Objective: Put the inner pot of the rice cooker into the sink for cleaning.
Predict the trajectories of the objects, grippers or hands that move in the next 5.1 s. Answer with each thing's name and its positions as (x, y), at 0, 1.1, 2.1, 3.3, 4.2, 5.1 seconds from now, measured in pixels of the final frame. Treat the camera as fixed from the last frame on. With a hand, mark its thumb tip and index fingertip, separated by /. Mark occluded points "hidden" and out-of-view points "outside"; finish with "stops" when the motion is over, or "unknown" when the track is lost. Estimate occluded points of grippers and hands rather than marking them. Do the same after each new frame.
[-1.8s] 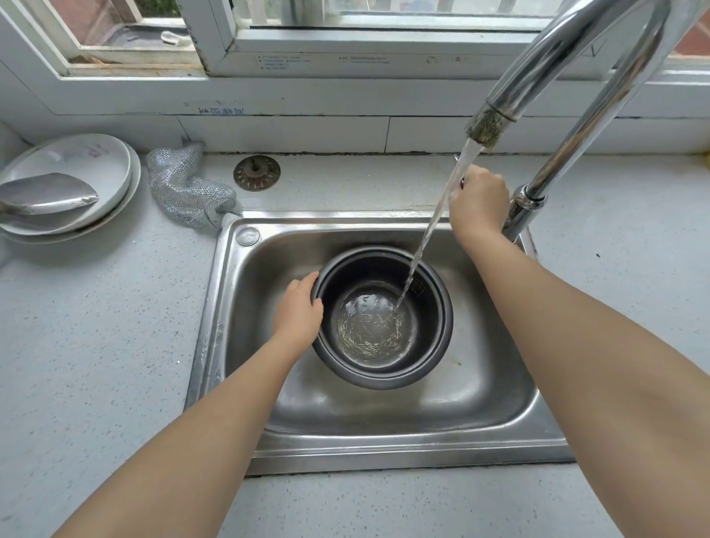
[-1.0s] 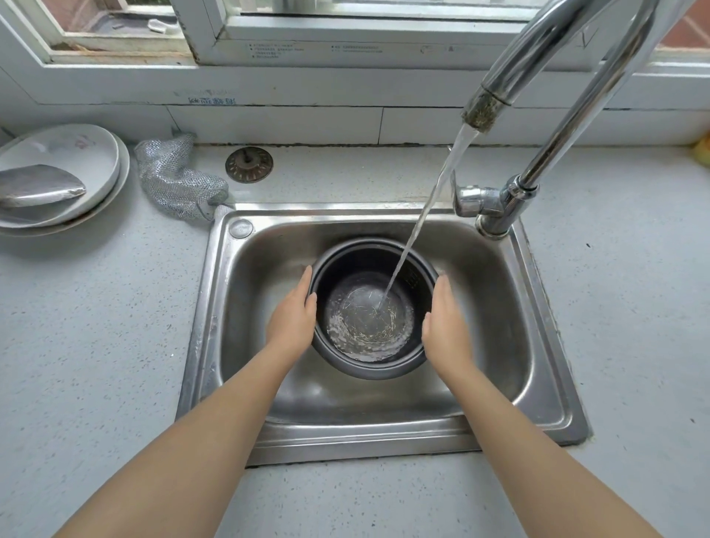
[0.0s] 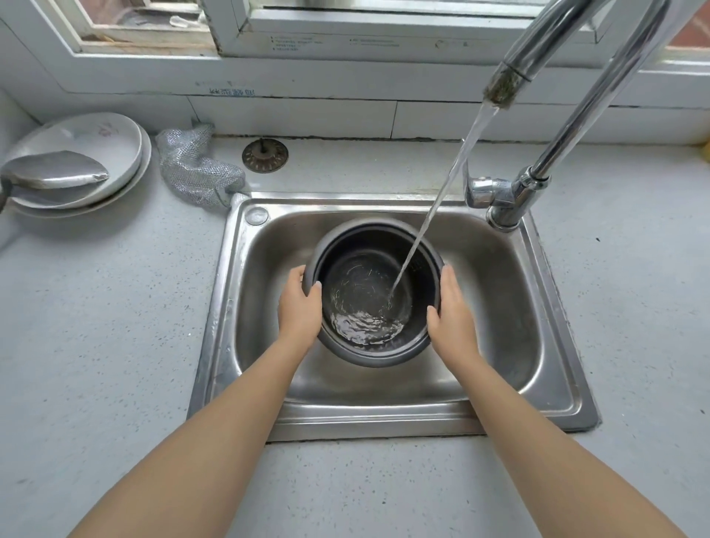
left hand: (316, 281)/(314, 268) (326, 271)/(325, 255) (315, 261)/(313, 232) (345, 325)/(338, 309) (319, 298)/(332, 277) (320, 296)/(336, 270)
right hand: (434, 306)/(447, 265) (383, 325)/(390, 317) (374, 333)/(376, 332) (387, 362)/(380, 332) (375, 334)/(378, 336) (379, 342)/(390, 338)

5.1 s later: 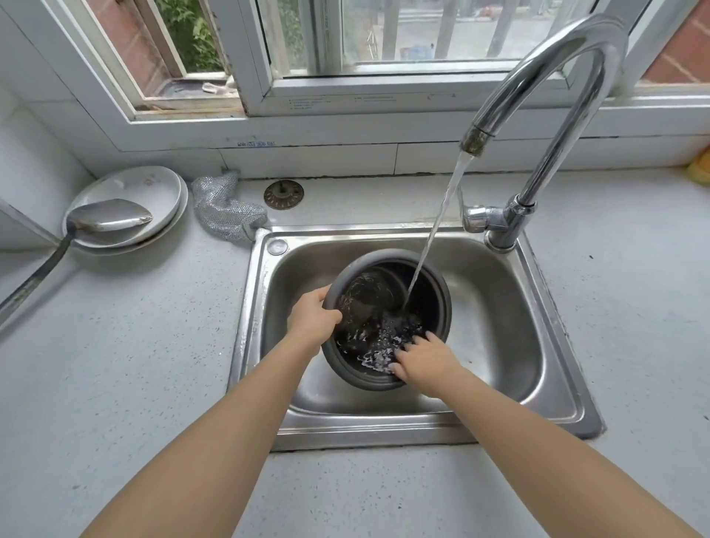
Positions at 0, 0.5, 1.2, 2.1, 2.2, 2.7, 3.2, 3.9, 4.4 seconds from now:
rice cooker inner pot: (386, 319) (371, 320) (384, 318) (378, 325) (379, 327) (374, 323) (386, 335) (394, 326) (387, 317)
left hand: (335, 316)/(349, 292) (321, 321)/(328, 310) (342, 332)/(339, 303) (332, 323)/(342, 304) (332, 322)/(346, 301) (326, 328)/(333, 313) (336, 354)/(337, 346) (341, 364)/(344, 363) (334, 354)/(332, 343)
right hand: (390, 359)/(401, 355) (396, 383)/(378, 361) (400, 385)/(386, 367) (436, 343)/(414, 319) (429, 358)/(407, 334) (434, 336)/(430, 313) (440, 342)/(435, 332) (443, 314)/(432, 300) (445, 332)/(436, 281)

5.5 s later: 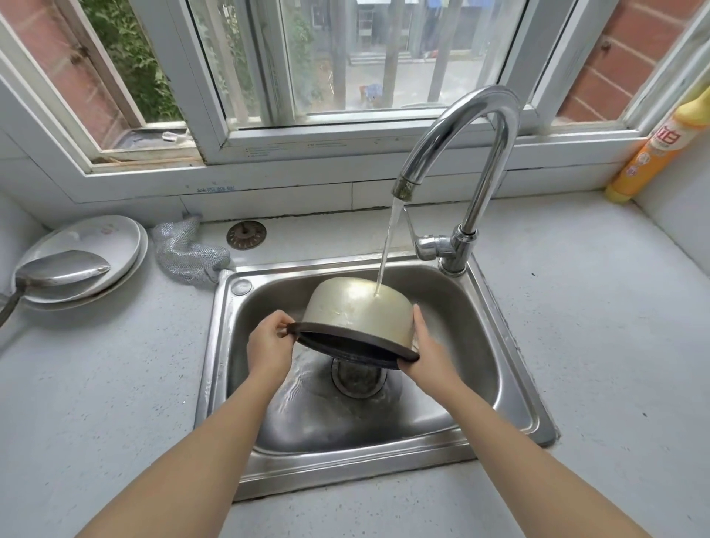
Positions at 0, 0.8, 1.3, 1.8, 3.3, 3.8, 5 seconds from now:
rice cooker inner pot: (356, 322) (366, 346) (381, 342) (375, 344) (349, 337) (347, 344) (353, 338)
left hand: (293, 333)/(297, 332) (309, 321)/(303, 317) (356, 293)/(355, 294) (358, 288)/(361, 294) (298, 291)/(310, 295) (295, 301)/(311, 305) (329, 299)/(336, 310)
right hand: (398, 359)/(416, 302) (410, 366)/(424, 308) (404, 367)/(427, 309) (405, 328)/(406, 303) (398, 330)/(383, 344) (374, 303)/(362, 288) (408, 311)/(401, 307)

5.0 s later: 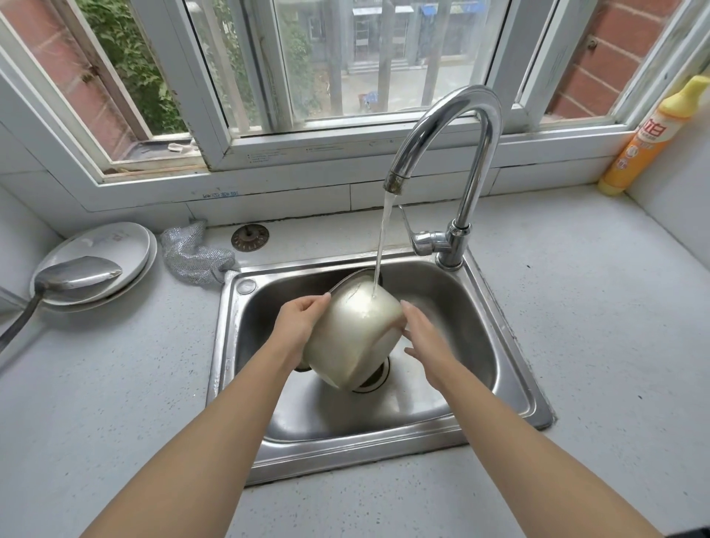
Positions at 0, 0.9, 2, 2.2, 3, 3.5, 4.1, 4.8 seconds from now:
left hand: (330, 293)/(337, 304) (304, 296)/(319, 305) (269, 328)/(289, 326) (270, 330)/(294, 326) (289, 320)/(305, 330) (326, 342)/(328, 346) (321, 339)/(328, 340) (341, 283)/(322, 304)
right hand: (405, 303)/(399, 300) (413, 304)/(398, 307) (415, 339)/(415, 329) (409, 356)/(404, 355) (410, 324)/(400, 307) (410, 334)/(404, 299) (399, 314)/(389, 313) (361, 357)/(359, 347)

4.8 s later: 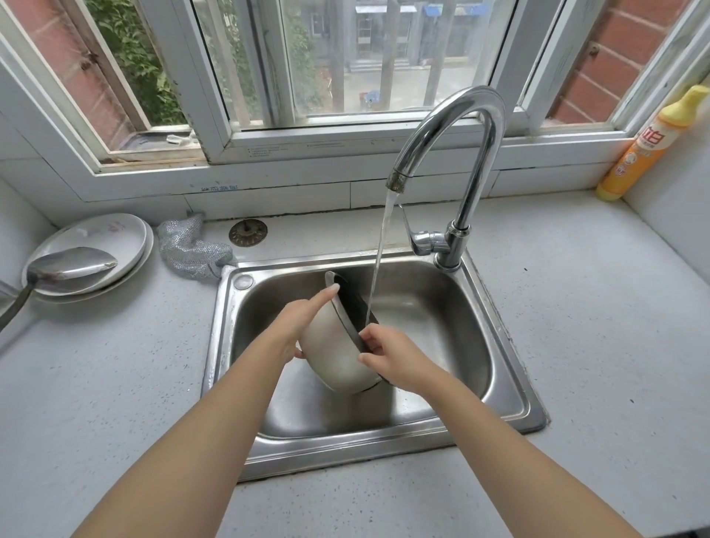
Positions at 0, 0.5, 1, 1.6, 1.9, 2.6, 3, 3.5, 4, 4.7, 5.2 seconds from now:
rice cooker inner pot: (344, 334) (352, 332) (357, 325) (363, 314) (356, 318) (343, 319) (330, 313) (344, 346) (360, 345) stops
left hand: (340, 281)/(320, 301) (332, 312)/(338, 298) (313, 322)/(315, 310) (311, 341)/(314, 337) (308, 341)/(307, 334) (291, 326)/(290, 301) (275, 322)/(276, 297) (297, 330)/(290, 308) (309, 332)/(315, 321) (305, 335)/(309, 330) (305, 335)/(305, 329)
right hand: (358, 355)/(356, 346) (377, 337)/(376, 330) (406, 356)/(406, 354) (421, 332)/(423, 317) (415, 335)/(414, 324) (399, 341)/(389, 340) (387, 334)/(373, 329) (401, 329)/(397, 324) (410, 292)/(409, 272) (408, 259)/(397, 223) (413, 256)/(407, 218)

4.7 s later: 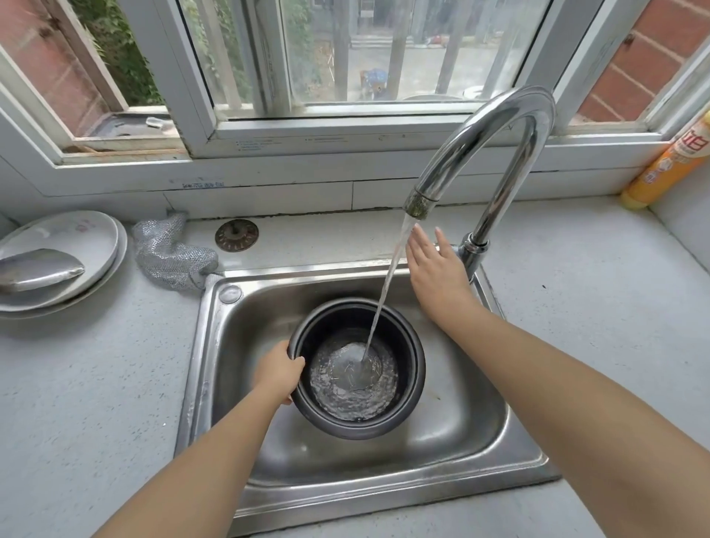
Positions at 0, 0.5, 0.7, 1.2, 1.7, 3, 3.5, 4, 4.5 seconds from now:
rice cooker inner pot: (356, 367) (356, 367) (356, 367) (357, 367) (354, 366) (350, 356) (358, 350) (362, 337) (374, 360)
left hand: (299, 357)/(304, 350) (299, 357)/(300, 347) (299, 356)/(299, 348) (298, 361)/(303, 351) (290, 367)/(291, 360) (279, 384)/(273, 381) (281, 375)/(271, 383) (281, 374)/(271, 384) (293, 391)/(285, 400)
right hand: (418, 276)/(406, 234) (423, 272)/(418, 228) (422, 270)/(416, 229) (400, 373)/(399, 371) (411, 374)/(403, 359) (422, 388)/(410, 376) (425, 380)/(421, 388) (439, 378)/(438, 333) (454, 394)/(442, 357)

